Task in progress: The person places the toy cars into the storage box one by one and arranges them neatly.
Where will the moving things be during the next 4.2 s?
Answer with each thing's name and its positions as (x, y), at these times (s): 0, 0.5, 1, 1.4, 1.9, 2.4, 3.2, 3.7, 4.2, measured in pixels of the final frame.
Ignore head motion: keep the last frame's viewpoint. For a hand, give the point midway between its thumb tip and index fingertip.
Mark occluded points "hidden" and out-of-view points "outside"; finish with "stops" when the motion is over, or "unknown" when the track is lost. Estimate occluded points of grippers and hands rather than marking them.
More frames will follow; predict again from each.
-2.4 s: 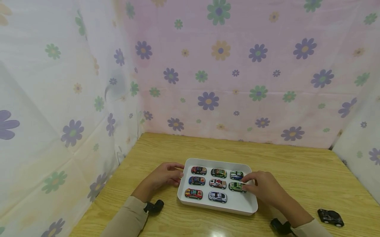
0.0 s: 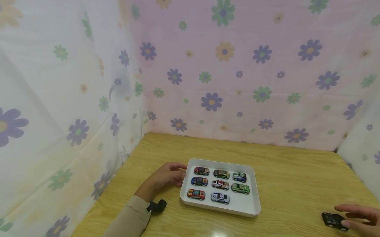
black toy car: (335, 221) (336, 221) (337, 221) (336, 220) (332, 215) (318, 201) (296, 184) (282, 180) (265, 182)

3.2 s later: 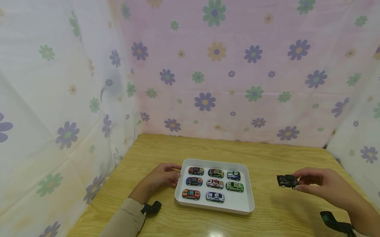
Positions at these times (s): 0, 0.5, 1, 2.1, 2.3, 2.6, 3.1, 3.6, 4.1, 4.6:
black toy car: (288, 181) (275, 177) (258, 180) (240, 190) (240, 191) (239, 194) (238, 197) stops
right hand: (291, 180) (278, 177) (261, 181) (241, 192) (240, 193) (239, 196) (237, 198) stops

